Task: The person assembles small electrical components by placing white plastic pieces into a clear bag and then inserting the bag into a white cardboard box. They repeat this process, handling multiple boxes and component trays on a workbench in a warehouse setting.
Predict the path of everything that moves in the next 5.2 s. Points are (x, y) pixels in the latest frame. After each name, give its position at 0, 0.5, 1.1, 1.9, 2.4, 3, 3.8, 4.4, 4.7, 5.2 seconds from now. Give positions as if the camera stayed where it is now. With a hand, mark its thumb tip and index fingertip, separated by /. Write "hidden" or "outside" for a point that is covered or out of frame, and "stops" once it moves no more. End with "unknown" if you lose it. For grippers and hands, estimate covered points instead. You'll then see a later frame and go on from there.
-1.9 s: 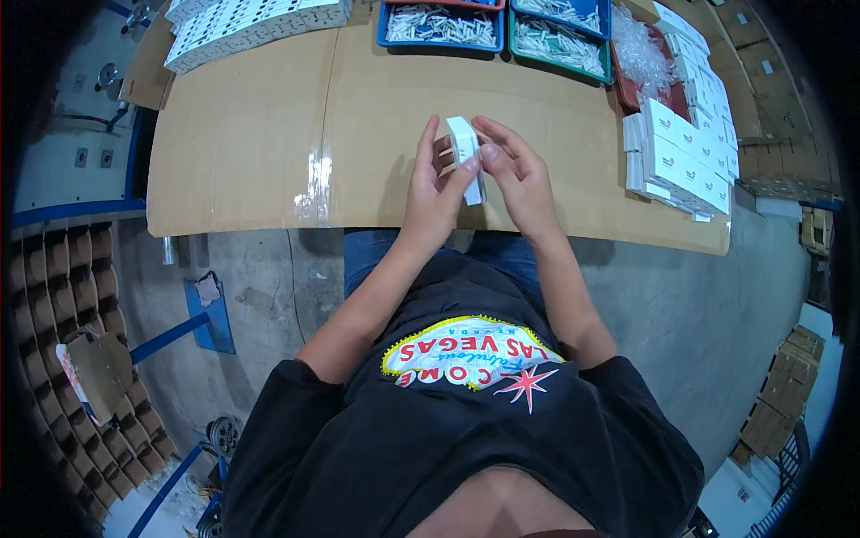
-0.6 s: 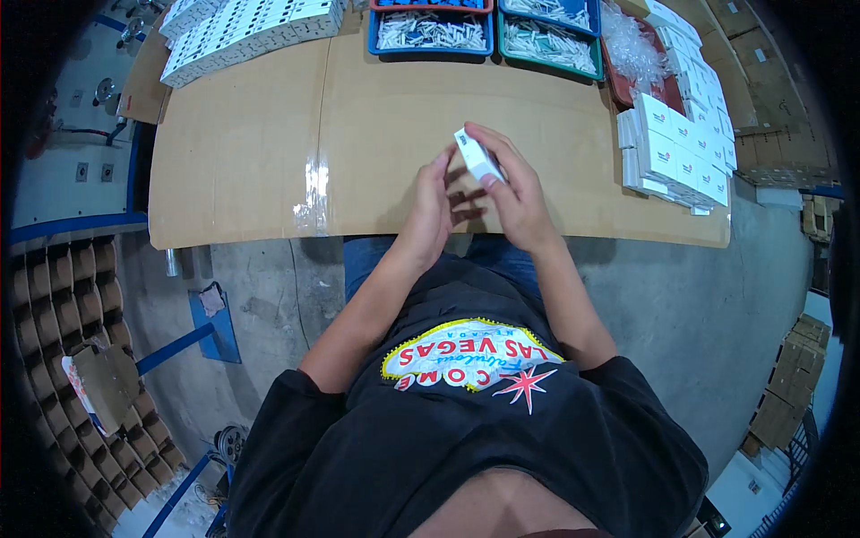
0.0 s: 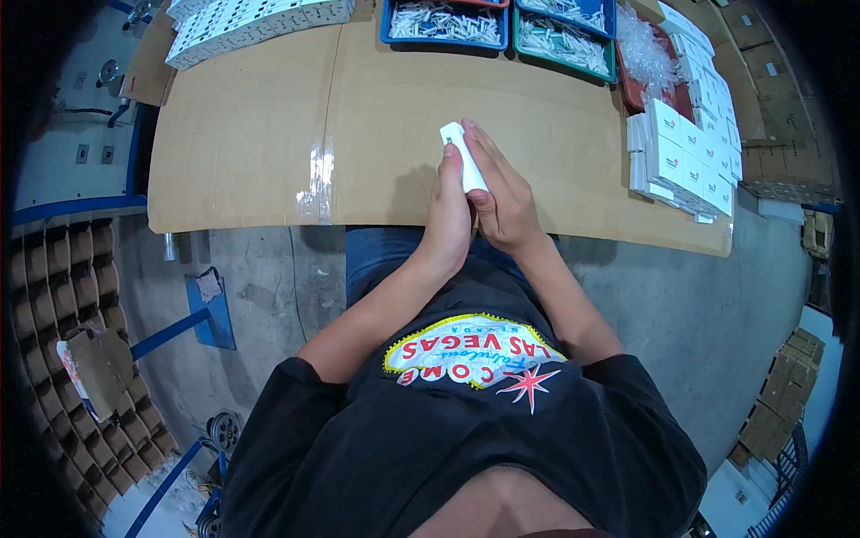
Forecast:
left hand: (446, 146)/(476, 143) (445, 149)/(477, 149) (476, 207)/(445, 117) (430, 136)/(458, 144) (428, 137)/(456, 148) (433, 145)/(454, 144) (452, 148)/(482, 155) (451, 147)/(481, 151) (453, 149)/(477, 150) (415, 138)/(461, 140)
right hand: (465, 189)/(469, 133) (469, 189)/(466, 140) (489, 200)/(485, 135) (475, 176)/(467, 146) (458, 193)/(463, 145) (465, 187)/(455, 146) (459, 189)/(470, 133) (476, 183)/(472, 134) (479, 182)/(466, 130) (464, 197)/(471, 140)

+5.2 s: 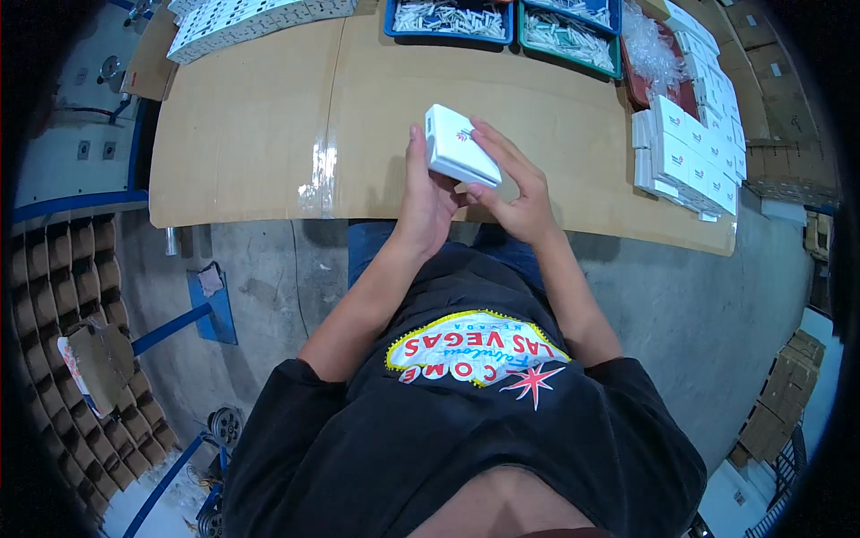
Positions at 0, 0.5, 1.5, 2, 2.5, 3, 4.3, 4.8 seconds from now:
small white plastic case with logo: (461, 147) (478, 148) (448, 149) (452, 156) (447, 150) (449, 156) (458, 166) (483, 153)
left hand: (419, 131)/(465, 134) (480, 155)/(453, 122) (421, 125)/(460, 133) (432, 134)/(469, 145) (431, 132)/(462, 140) (429, 137)/(461, 142) (428, 134)/(491, 151) (490, 186)/(470, 124)
right hand: (469, 191)/(476, 133) (488, 170)/(482, 126) (469, 188)/(463, 147) (464, 185)/(462, 146) (459, 176)/(460, 139) (466, 176)/(461, 142) (500, 148)/(484, 159) (512, 139)/(495, 140)

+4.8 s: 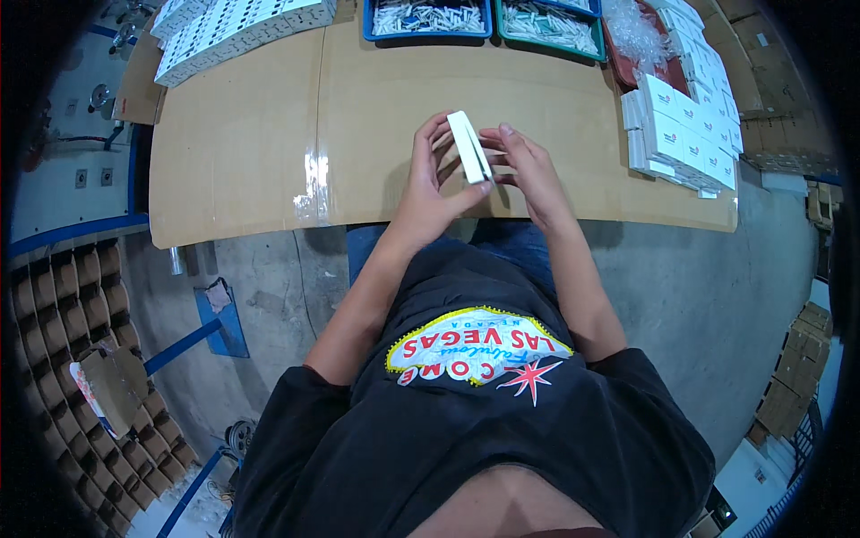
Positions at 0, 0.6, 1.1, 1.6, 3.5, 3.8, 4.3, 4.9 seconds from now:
small white plastic case with logo: (470, 148) (464, 164) (446, 150) (449, 146) (433, 157) (428, 155) (433, 160) (441, 159)
left hand: (479, 180)/(455, 121) (438, 138)/(474, 147) (427, 138)/(457, 139) (432, 137)/(453, 131) (395, 133)/(447, 135) (399, 135)/(446, 137) (405, 141)/(448, 143) (405, 139)/(445, 128)
right hand: (499, 131)/(482, 134) (460, 181)/(463, 132) (452, 180)/(452, 132) (463, 168)/(455, 126) (447, 189)/(445, 147) (440, 181)/(439, 147) (446, 179)/(444, 152) (443, 196)/(447, 139)

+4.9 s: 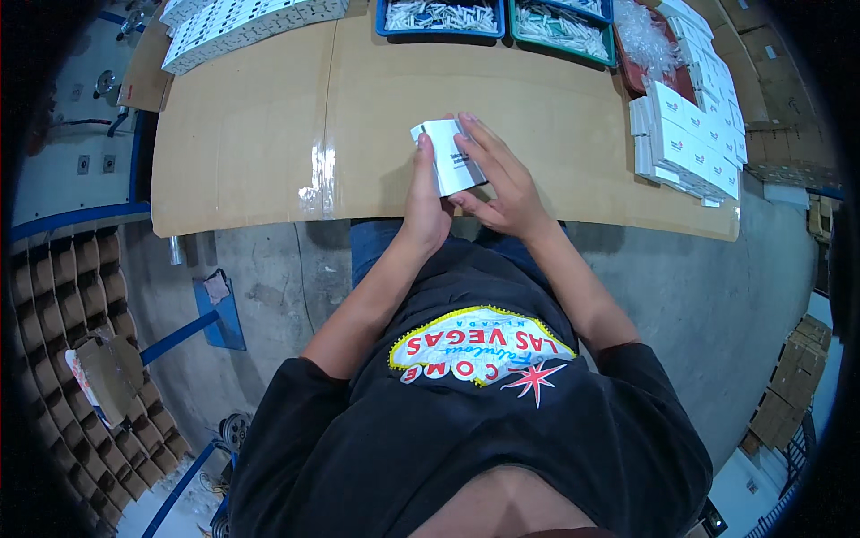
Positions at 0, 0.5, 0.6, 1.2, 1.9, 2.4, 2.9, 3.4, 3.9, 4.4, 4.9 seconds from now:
small white plastic case with logo: (451, 156) (448, 158) (449, 160) (449, 162) (471, 152) (466, 155) (480, 152) (457, 142) (455, 145) (455, 145) (445, 147)
left hand: (416, 135)/(456, 126) (423, 138)/(460, 141) (424, 140)/(461, 144) (419, 141)/(469, 143) (457, 153)/(452, 114) (465, 169)/(451, 117) (447, 138)/(465, 133) (440, 134)/(471, 136) (439, 141)/(470, 138) (432, 142)/(459, 127) (443, 167)/(427, 109)
right hand: (452, 193)/(458, 136) (461, 177)/(456, 143) (464, 176)/(457, 145) (506, 140)/(484, 128) (497, 149)/(493, 127) (483, 155)/(475, 129) (476, 168)/(485, 120) (458, 177)/(462, 131) (463, 175)/(463, 134) (455, 187)/(474, 116) (462, 203)/(471, 127)

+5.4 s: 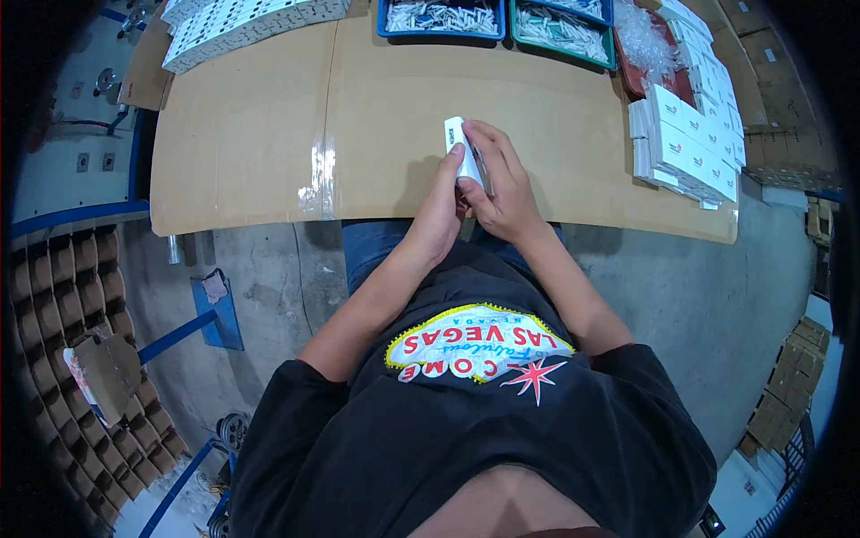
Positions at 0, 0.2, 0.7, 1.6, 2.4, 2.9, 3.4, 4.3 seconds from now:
small white plastic case with logo: (465, 152) (462, 150) (463, 153) (454, 171) (451, 166) (456, 157) (446, 144) (438, 146)
left hand: (452, 147)/(479, 152) (454, 146)/(480, 152) (455, 147)/(481, 150) (423, 139)/(467, 151) (427, 143)/(464, 146) (448, 170)/(438, 117) (453, 168)/(420, 115) (436, 174)/(411, 115)
right hand: (460, 177)/(468, 130) (460, 174)/(468, 130) (468, 171)/(468, 134) (457, 202)/(451, 146) (465, 187)/(456, 146) (455, 163)/(462, 123) (456, 158)/(451, 131) (450, 166)/(448, 131)

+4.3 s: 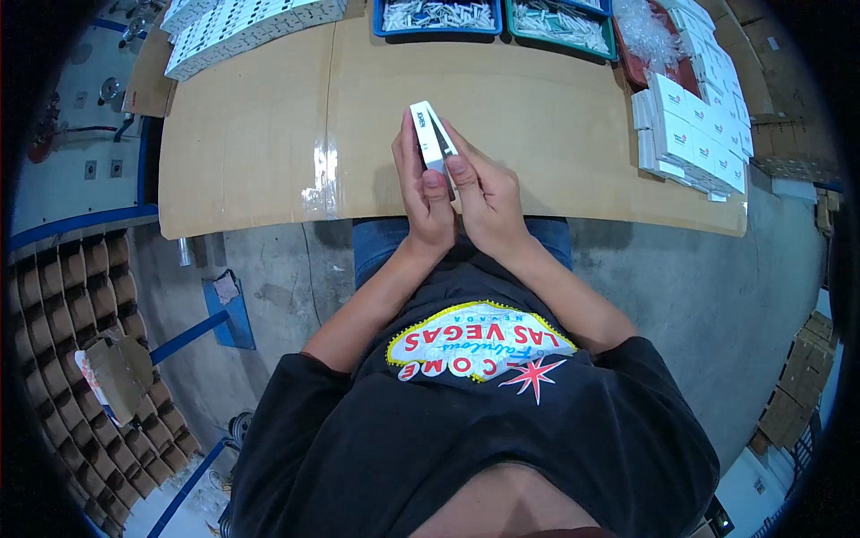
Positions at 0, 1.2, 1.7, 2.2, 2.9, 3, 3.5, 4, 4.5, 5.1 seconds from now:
small white plastic case with logo: (434, 144) (442, 155) (432, 147) (436, 151) (454, 149) (468, 153) (470, 157) (458, 158) (471, 166) (459, 163)
left hand: (432, 172)/(407, 114) (420, 138)/(458, 145) (422, 142)/(455, 142) (423, 145)/(454, 147) (473, 180)/(427, 115) (480, 191)/(441, 116) (439, 137)/(480, 145) (436, 147)/(474, 143) (437, 140)/(479, 151) (426, 140)/(467, 150)
right hand: (446, 163)/(444, 128) (460, 183)/(454, 146) (454, 172)/(450, 143) (456, 173)/(454, 146) (486, 140)/(473, 134) (480, 138)/(470, 127) (456, 175)/(462, 129) (454, 173)/(457, 133) (483, 140)/(468, 123) (476, 157)/(465, 149)

